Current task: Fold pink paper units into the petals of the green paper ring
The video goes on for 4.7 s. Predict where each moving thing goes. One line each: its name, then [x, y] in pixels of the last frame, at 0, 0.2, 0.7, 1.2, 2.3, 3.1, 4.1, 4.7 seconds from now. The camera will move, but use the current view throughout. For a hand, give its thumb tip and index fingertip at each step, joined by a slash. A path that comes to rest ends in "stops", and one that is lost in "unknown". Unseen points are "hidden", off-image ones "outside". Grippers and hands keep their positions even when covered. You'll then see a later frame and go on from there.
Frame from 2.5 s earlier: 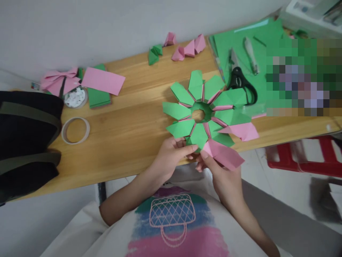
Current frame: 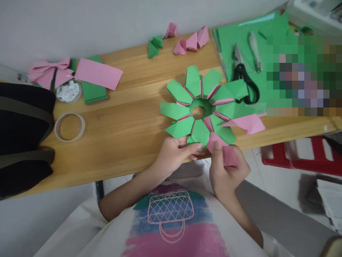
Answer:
folded pink paper unit: [247, 124] [247, 122] [248, 124] [249, 126] [241, 125] [245, 122] [249, 121] [243, 127]
left hand: [206, 145]/[204, 141] [205, 145]/[203, 141] [205, 145]/[204, 141] [206, 146]/[204, 143] [201, 139]/[198, 142] [200, 141]/[203, 145] [202, 143]/[203, 143] [197, 142]/[193, 148]
right hand: [217, 145]/[221, 165] [215, 143]/[214, 162] [211, 144]/[213, 162] [211, 143]/[213, 160] [208, 145]/[213, 159] [209, 141]/[209, 157] [208, 142]/[210, 158] [212, 160]/[226, 149]

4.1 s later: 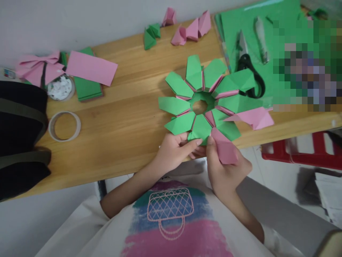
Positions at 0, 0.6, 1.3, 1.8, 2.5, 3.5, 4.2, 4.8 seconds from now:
green paper flower ring: [201, 104] [200, 103] [199, 105] [197, 100] stops
folded pink paper unit: [224, 147] [218, 150] [218, 139] [210, 110] [210, 112] stops
folded pink paper unit: [255, 118] [248, 125] [248, 128] [247, 131] [244, 128] [245, 127] [244, 125] [241, 130]
left hand: [204, 141]/[204, 141] [198, 140]/[194, 147] [192, 146]/[185, 130] [195, 120]/[189, 122] [194, 121]/[190, 123] [197, 121]/[194, 119] [197, 119]/[193, 118] [194, 119]/[192, 119]
right hand: [210, 141]/[212, 157] [214, 159]/[230, 149] [216, 135]/[204, 126] [210, 111]/[205, 103] [222, 100]/[213, 105] [211, 101]/[204, 99] [238, 93]/[227, 93] [225, 116]/[216, 103]

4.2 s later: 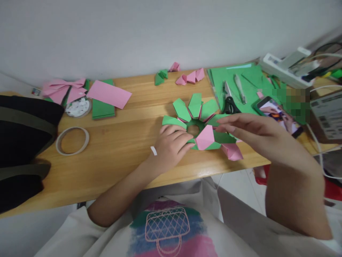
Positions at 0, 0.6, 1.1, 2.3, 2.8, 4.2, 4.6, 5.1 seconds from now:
green paper flower ring: [194, 128] [195, 127] [194, 124] [164, 124] [164, 124] [159, 123] [160, 118] [163, 120]
folded pink paper unit: [205, 138] [205, 139] [203, 140] [150, 129] [153, 129] [155, 133] [153, 131] hidden
folded pink paper unit: [232, 151] [230, 155] [229, 145] [171, 156] [182, 132] [176, 147] [177, 134] [182, 141]
left hand: [195, 143]/[192, 141] [193, 143]/[191, 143] [191, 143]/[190, 143] [139, 131]/[140, 131] [143, 134]/[144, 133] [143, 135]/[144, 135] [142, 133]/[143, 133] [161, 150]/[161, 146]
right hand: [225, 128]/[218, 126] [217, 143]/[210, 132] [209, 142]/[203, 128] [183, 156]/[177, 135] [183, 132]/[181, 134] [179, 150]/[160, 125] [173, 136]/[166, 120] [179, 143]/[171, 133]

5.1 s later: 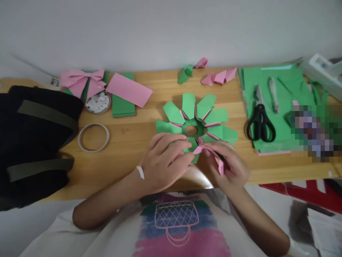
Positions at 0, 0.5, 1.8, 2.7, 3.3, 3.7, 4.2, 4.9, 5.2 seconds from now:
green paper flower ring: [192, 129] [197, 134] [197, 134] [199, 135] [201, 131] [200, 133] [200, 133] [199, 132] [196, 130]
folded pink paper unit: [213, 156] [212, 169] [198, 161] [210, 175] [207, 158] [207, 163] [209, 162] [208, 154] [206, 151]
left hand: [188, 162]/[190, 159] [188, 168]/[189, 170] [190, 167]/[188, 171] [196, 157]/[190, 161] [191, 145]/[192, 145] [193, 146]/[194, 147] [192, 145]/[193, 146] [194, 146]/[193, 149] [193, 144]/[194, 145]
right hand: [206, 154]/[203, 147] [213, 175]/[210, 171] [204, 159]/[199, 161] [212, 175]/[211, 145] [210, 165]/[209, 161] [211, 162]/[206, 162] [217, 162]/[212, 163] [211, 148]/[215, 143] [207, 151]/[207, 149]

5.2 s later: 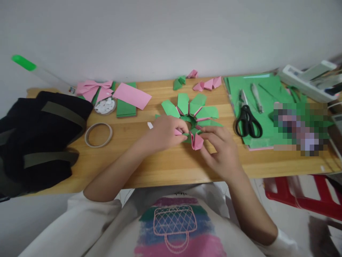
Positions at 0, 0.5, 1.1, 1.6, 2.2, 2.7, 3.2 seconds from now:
green paper flower ring: [187, 124] [187, 122] [181, 120] [178, 117] stops
folded pink paper unit: [178, 132] [181, 128] [174, 128] [172, 141] [172, 136] [173, 134] [173, 130]
folded pink paper unit: [197, 141] [198, 135] [195, 128] stops
left hand: [185, 137]/[186, 137] [186, 133]/[186, 137] [168, 137]/[165, 123] [165, 136]/[169, 136] [164, 137]/[169, 136] [166, 137]/[169, 137] [166, 134]/[168, 133]
right hand: [197, 142]/[197, 140] [190, 138]/[193, 136] [189, 132]/[189, 134] [188, 130]/[186, 125] [189, 128]/[188, 129] [190, 128]/[191, 134] [189, 129]/[189, 134]

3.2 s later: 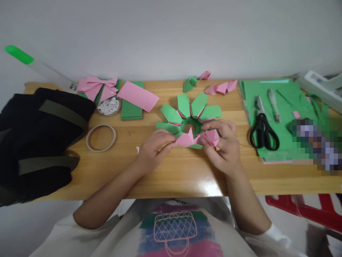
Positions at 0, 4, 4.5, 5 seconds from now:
green paper flower ring: [190, 126] [201, 124] stops
right hand: [202, 139]/[202, 144] [203, 137]/[206, 139] [206, 136]/[206, 139] [209, 135]/[206, 136]

